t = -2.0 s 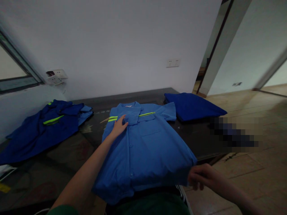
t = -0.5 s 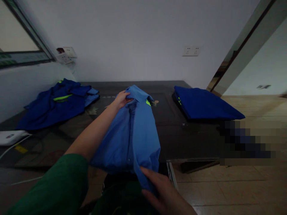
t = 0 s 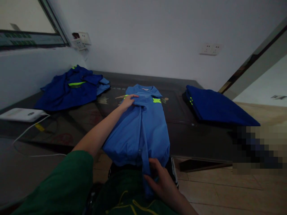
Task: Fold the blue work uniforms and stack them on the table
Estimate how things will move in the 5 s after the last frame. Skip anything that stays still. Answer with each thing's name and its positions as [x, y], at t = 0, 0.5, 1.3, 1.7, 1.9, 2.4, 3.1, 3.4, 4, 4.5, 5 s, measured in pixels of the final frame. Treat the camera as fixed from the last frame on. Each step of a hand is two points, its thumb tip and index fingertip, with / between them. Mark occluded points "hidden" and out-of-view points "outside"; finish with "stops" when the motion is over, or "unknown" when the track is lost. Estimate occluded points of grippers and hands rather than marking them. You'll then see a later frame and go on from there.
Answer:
light blue short-sleeved work shirt: [141, 127] [141, 127] [141, 123] [142, 120] [142, 117] [142, 119] [141, 117] [141, 122] [141, 127] stops
left hand: [134, 102]/[139, 97] [138, 105]/[141, 102] [141, 114]/[146, 110] [138, 95]/[136, 92] [137, 94]/[137, 91] [132, 93]/[136, 90] [138, 102]/[142, 100] [138, 106]/[142, 103] [138, 108]/[140, 105] [140, 108]/[142, 108] [134, 138]/[134, 142]
right hand: [146, 177]/[142, 163] [152, 184]/[143, 175] [161, 95]/[158, 94] [160, 89]/[159, 89] [160, 85]/[159, 87] [157, 89]/[157, 89] [148, 97]/[146, 97] [147, 105]/[144, 106] [143, 103]/[142, 105] [144, 102]/[143, 104] [143, 106]/[142, 105]

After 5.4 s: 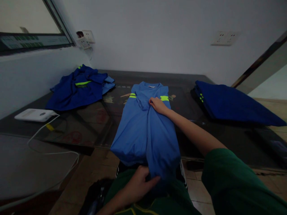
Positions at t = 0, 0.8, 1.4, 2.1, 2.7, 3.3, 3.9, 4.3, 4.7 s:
left hand: [161, 175]/[162, 178] [162, 176]/[161, 184] [149, 166]/[147, 175] [142, 168]/[141, 174] [141, 105]/[146, 104] [143, 111]/[148, 109] [151, 115]/[152, 108] [155, 109]/[156, 102] [154, 112]/[154, 104]
right hand: [151, 103]/[149, 103] [153, 96]/[152, 96] [150, 101]/[149, 102] [150, 102]/[148, 101] [151, 99]/[148, 99] [150, 101]/[147, 100] [156, 98]/[158, 94] [160, 93]/[160, 91] [157, 98]/[159, 94]

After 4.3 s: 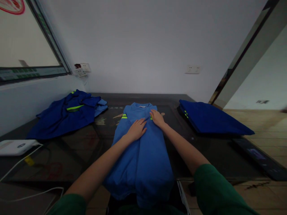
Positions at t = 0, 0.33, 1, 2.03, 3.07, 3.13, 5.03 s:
light blue short-sleeved work shirt: [140, 148] [140, 149] [140, 148] [140, 152] [142, 160] [142, 162] [144, 143]
left hand: [146, 129]/[146, 123] [145, 132]/[145, 124] [142, 126]/[140, 117] unknown
right hand: [150, 114]/[150, 111] [147, 118]/[149, 114] [152, 130]/[150, 123] [169, 198]/[166, 201] outside outside [157, 118]/[157, 112]

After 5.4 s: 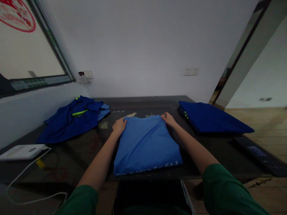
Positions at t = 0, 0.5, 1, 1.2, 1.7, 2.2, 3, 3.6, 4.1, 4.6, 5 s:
left hand: [126, 119]/[124, 119] [126, 122]/[125, 119] [127, 122]/[128, 118] [126, 121]/[128, 118] [149, 142]/[149, 134] [134, 150]/[134, 138] [142, 148]/[145, 143] [134, 123]/[130, 119] [125, 124]/[123, 120] unknown
right hand: [161, 116]/[163, 114] [164, 128]/[161, 117] [164, 134]/[164, 124] [166, 134]/[163, 127] [156, 136]/[152, 129] [164, 153]/[162, 141] [157, 143]/[153, 135] [159, 122]/[162, 118] [166, 129]/[166, 122] [182, 158]/[179, 144] [178, 161]/[177, 149]

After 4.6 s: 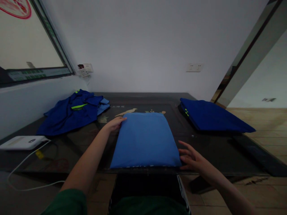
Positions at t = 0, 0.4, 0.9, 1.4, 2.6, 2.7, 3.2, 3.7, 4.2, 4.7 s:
light blue short-sleeved work shirt: [146, 139] [146, 138] [149, 139] [149, 137] [225, 92] [223, 100] [218, 110] [213, 110] [212, 113] [212, 113]
right hand: [181, 155]/[179, 142] [177, 159]/[176, 147] [182, 158]/[180, 147] [169, 150]/[167, 143] [262, 103]/[255, 96] [257, 112]/[251, 107] [245, 121]/[244, 118] [235, 118]/[234, 115] [195, 117]/[193, 114] [165, 127]/[163, 126]

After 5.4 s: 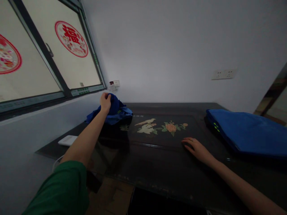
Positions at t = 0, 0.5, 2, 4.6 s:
dark blue work jacket with reflective stripe: [111, 109] [160, 162] [160, 174] [177, 180]
left hand: [110, 96]/[110, 95] outside [147, 106]/[148, 109] [151, 135]/[144, 138]
right hand: [185, 145]/[181, 143] [188, 145]/[183, 143] [187, 200]/[175, 176] [210, 138]/[208, 137]

